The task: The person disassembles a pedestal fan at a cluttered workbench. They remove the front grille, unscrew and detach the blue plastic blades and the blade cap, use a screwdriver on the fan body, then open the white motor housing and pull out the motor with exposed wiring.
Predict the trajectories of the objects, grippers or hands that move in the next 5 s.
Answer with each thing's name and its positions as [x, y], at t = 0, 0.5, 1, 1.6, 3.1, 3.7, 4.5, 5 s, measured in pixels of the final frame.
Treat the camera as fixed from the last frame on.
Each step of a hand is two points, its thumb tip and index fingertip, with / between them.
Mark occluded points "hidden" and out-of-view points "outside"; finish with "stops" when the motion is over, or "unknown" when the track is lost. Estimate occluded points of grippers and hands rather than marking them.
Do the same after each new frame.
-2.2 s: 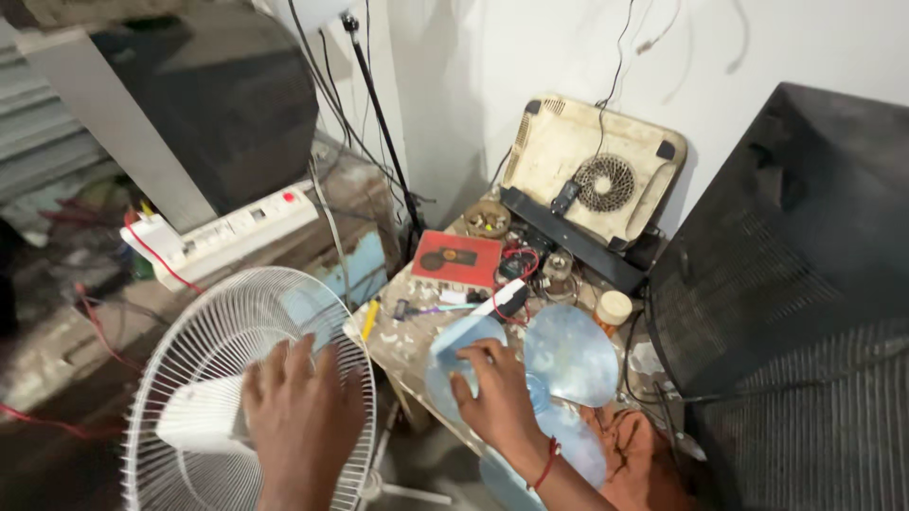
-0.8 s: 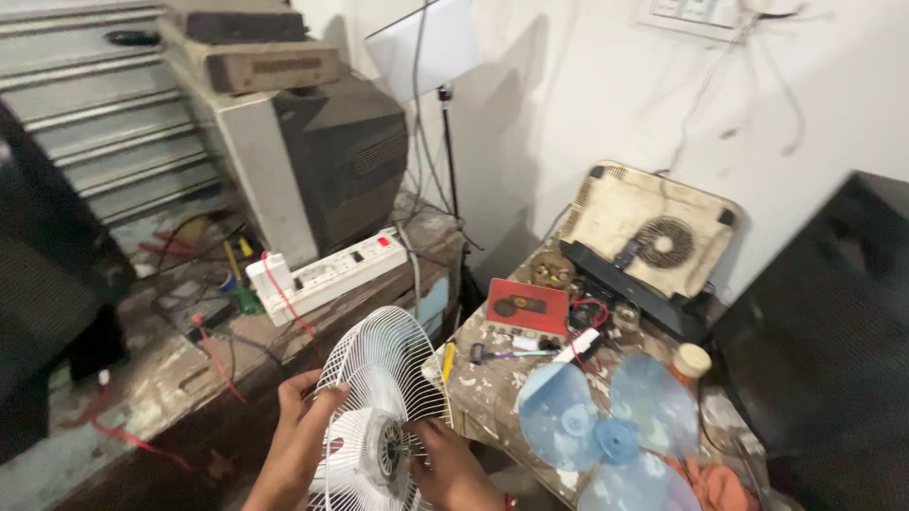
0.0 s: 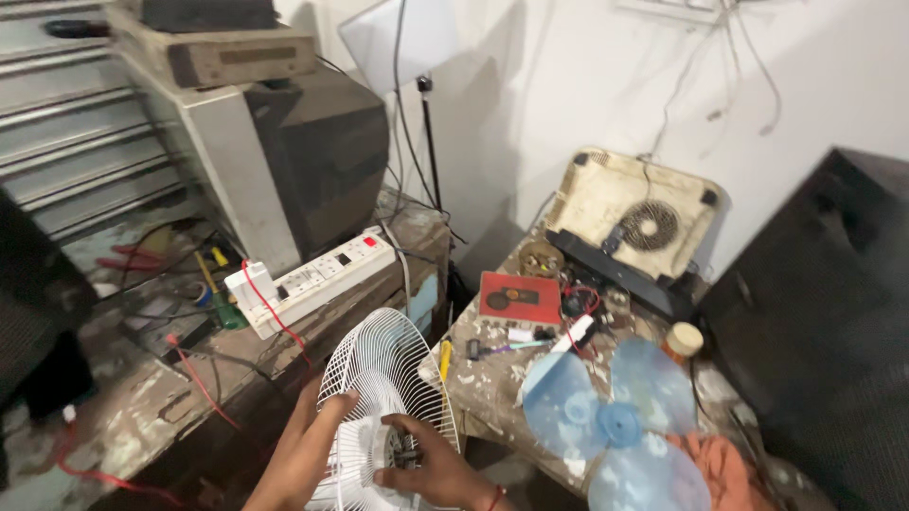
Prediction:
white pedestal fan with rear grille: [376, 437] [375, 471] [368, 473] [386, 463] [388, 441] [389, 440] [375, 453] [371, 465]
white plastic locking ring: [388, 451] [397, 468] [392, 474] [402, 471] [407, 458] [403, 459] [396, 455] [396, 462]
left hand: [345, 395]/[337, 375] [386, 376]/[383, 329] [373, 384]/[376, 337] [417, 376]/[372, 331] [405, 374]/[367, 327] [408, 368]/[365, 323] [399, 372]/[363, 324] [401, 373]/[366, 328]
right hand: [381, 481]/[387, 424] [384, 499]/[402, 442] [376, 487]/[395, 441] [387, 465]/[436, 442] [388, 444]/[418, 436] [394, 466]/[403, 450] [384, 489]/[399, 430] [387, 479]/[402, 428]

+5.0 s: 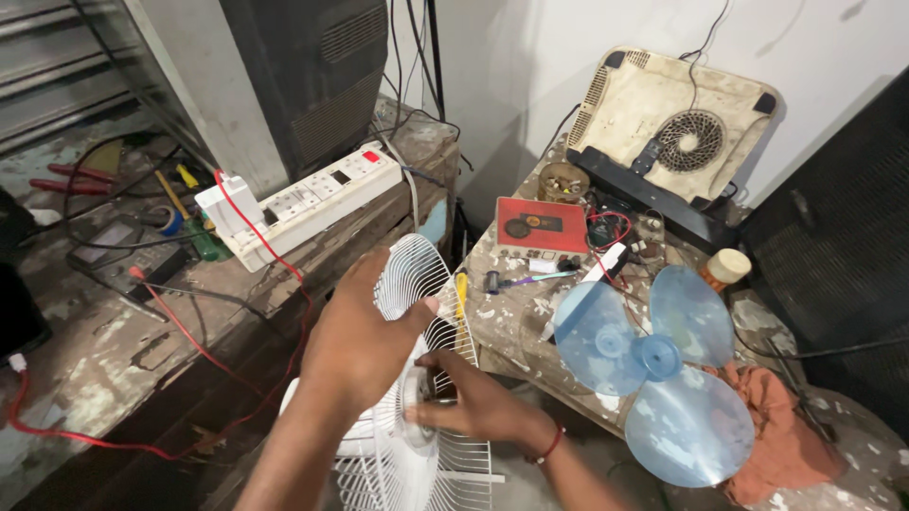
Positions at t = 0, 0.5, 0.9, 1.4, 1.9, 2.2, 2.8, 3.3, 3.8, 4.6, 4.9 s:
white pedestal fan with rear grille: [395, 405] [397, 410] [397, 411] [399, 410] [401, 404] [393, 399] [397, 394] [404, 392] [403, 385] [415, 384] [408, 394]
white plastic locking ring: [419, 400] [423, 408] [416, 412] [423, 407] [424, 396] [420, 405] [419, 401] [427, 398] [424, 400] [441, 389] [495, 394]
left hand: [431, 300]/[382, 249] [433, 300]/[378, 245] [438, 306]/[382, 245] [407, 278]/[392, 253] [422, 420]/[405, 305] [397, 430]/[375, 296] [385, 428]/[373, 296] [399, 417]/[379, 297] [397, 416]/[382, 301] [402, 426]/[385, 306] [409, 413]/[394, 300]
right hand: [412, 419]/[422, 364] [420, 383]/[430, 388] [418, 453]/[416, 370] [419, 426]/[433, 367] [429, 410]/[428, 361] [421, 446]/[415, 370] [409, 418]/[418, 363] [422, 398]/[432, 354] [424, 440]/[423, 369] [438, 433]/[457, 361] [503, 377]/[497, 363]

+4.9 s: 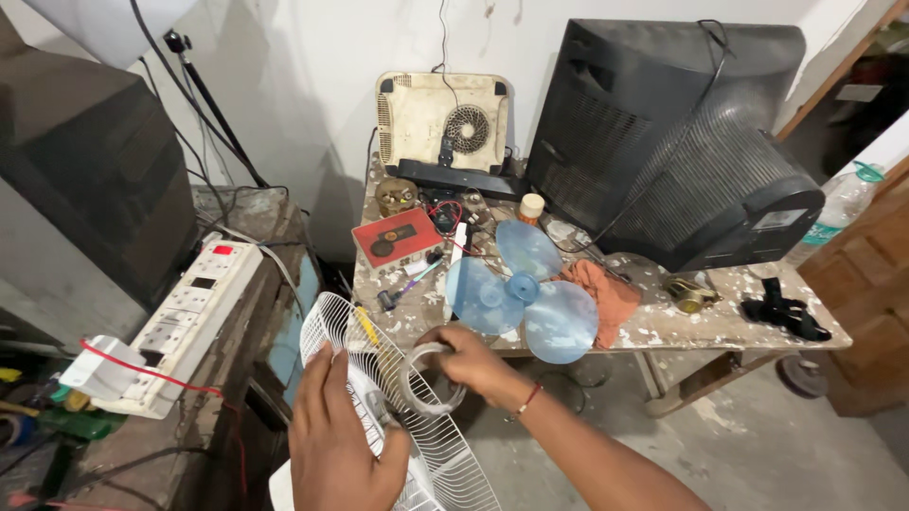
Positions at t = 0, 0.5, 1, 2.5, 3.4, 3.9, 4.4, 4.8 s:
white pedestal fan with rear grille: [372, 419] [335, 402] stops
white plastic locking ring: [432, 379] [492, 328] [573, 282] [519, 269] [477, 260] [420, 271] [407, 292] [407, 292]
blue three-blade fan propeller: [521, 290] [521, 290] [521, 290] [521, 290] [521, 290] [521, 290] [528, 291] [492, 253]
left hand: [392, 421]/[333, 351] [465, 350]/[447, 288] [531, 303]/[520, 312] [524, 318]/[496, 305] [445, 311]/[448, 312] [448, 325]/[443, 329] [466, 334]/[460, 333] [413, 332]/[410, 331]
right hand: [431, 363]/[421, 356] [488, 308]/[460, 301] [601, 277]/[565, 308] [535, 276]/[539, 288] [488, 262]/[491, 272] [427, 267]/[431, 267] [469, 247]/[463, 241] [558, 229]/[553, 229]

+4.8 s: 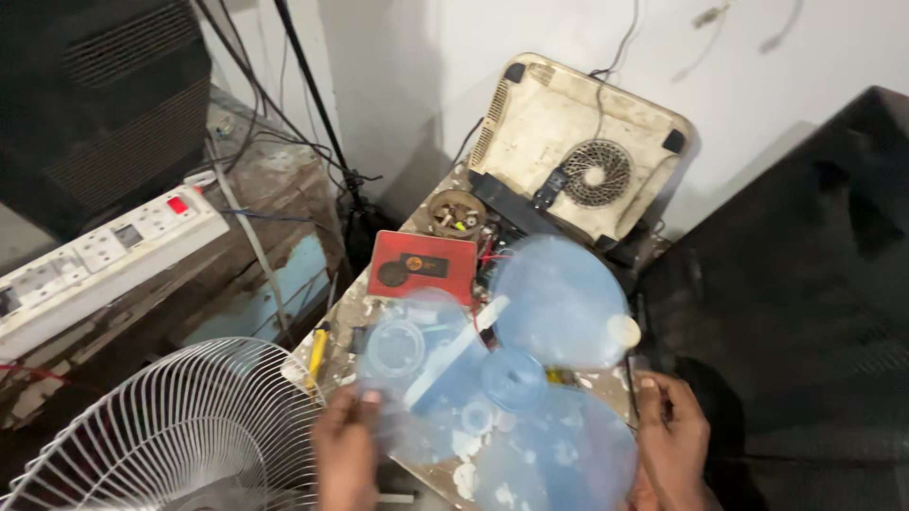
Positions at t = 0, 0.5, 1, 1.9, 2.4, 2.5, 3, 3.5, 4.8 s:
blue three-blade fan propeller: [513, 379] [402, 296] [526, 324] [542, 376] [543, 395] [541, 397] [544, 407] [530, 405] [521, 396]
small white blade cap: hidden [472, 419] [614, 432] [521, 431] [512, 426] [507, 421] [469, 424] [473, 413] [452, 400]
left hand: [373, 400]/[374, 392] [324, 395]/[311, 390] [474, 432]/[458, 419] [469, 459]/[458, 464] [446, 445]/[426, 438] [444, 439]/[425, 432] [464, 418]/[451, 407] [516, 450]/[495, 421] [526, 472]/[521, 413]
right hand: [645, 386]/[640, 378] [469, 444]/[475, 399] [585, 436]/[619, 409] [510, 448]/[514, 405] [501, 443]/[509, 409] [497, 437]/[505, 402] [505, 423]/[519, 400] [595, 473]/[649, 455] [569, 394]/[546, 376]

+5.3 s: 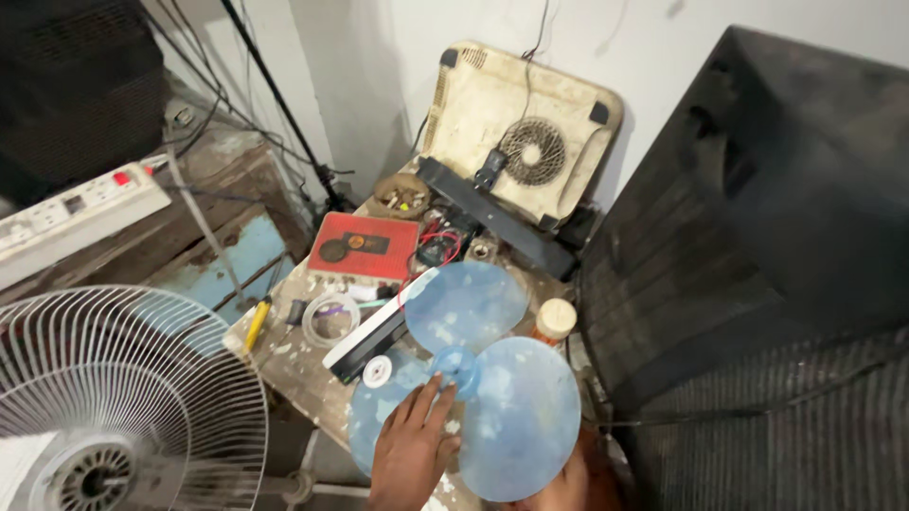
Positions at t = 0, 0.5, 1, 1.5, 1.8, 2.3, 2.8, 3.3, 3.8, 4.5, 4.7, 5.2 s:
white pedestal fan with rear grille: [107, 440] [107, 440] [107, 440] [107, 440] [107, 440] [107, 440] [121, 395] [148, 389] [130, 438] [196, 427] [231, 427] [254, 418]
yellow-handled screwdriver: hidden [575, 480] [481, 373] [319, 387] [222, 462] [194, 428] outside outside outside [26, 394] [106, 392] [139, 448]
left hand: [456, 445]/[451, 383] [466, 435]/[464, 381] [468, 376]/[467, 318] [296, 396]/[273, 342] [174, 503]/[151, 444] outside outside outside outside [107, 470]/[109, 421] [156, 484]/[150, 408] [168, 493]/[172, 423]
right hand: [542, 401]/[527, 381] [541, 414]/[529, 393] [509, 403]/[492, 372] [369, 418]/[354, 381] [264, 495]/[257, 447] [193, 461]/[208, 429] outside outside outside outside/[35, 324] [59, 422]/[91, 400] [95, 466]/[117, 464]

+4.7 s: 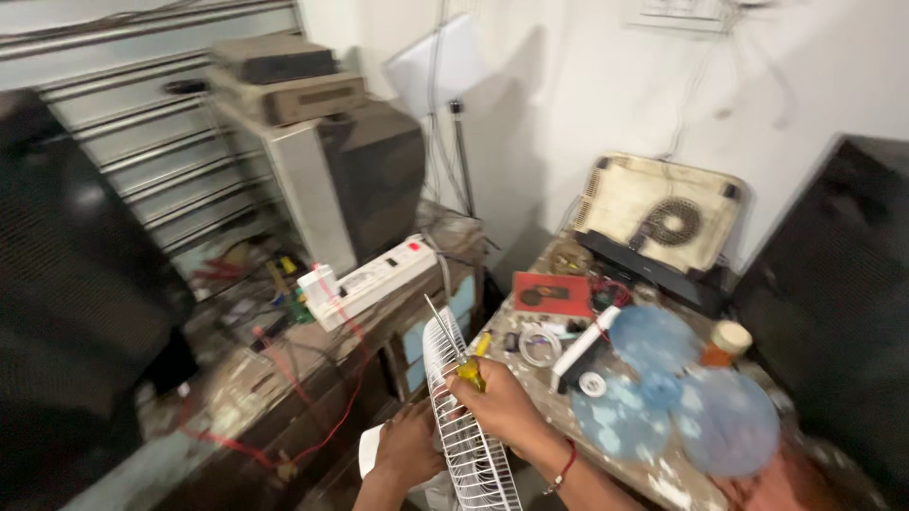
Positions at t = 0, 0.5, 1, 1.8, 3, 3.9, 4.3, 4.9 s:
white pedestal fan with rear grille: [454, 440] [463, 440] [464, 426] [523, 483] stops
yellow-handled screwdriver: [466, 366] [501, 397] [514, 425] [606, 449] hidden outside outside outside
left hand: [461, 451]/[444, 399] [466, 461]/[453, 414] [467, 453]/[448, 403] [526, 331]/[515, 322] unknown
right hand: [449, 381]/[449, 374] [481, 405]/[482, 410] [493, 432]/[494, 427] [581, 430]/[601, 459] unknown

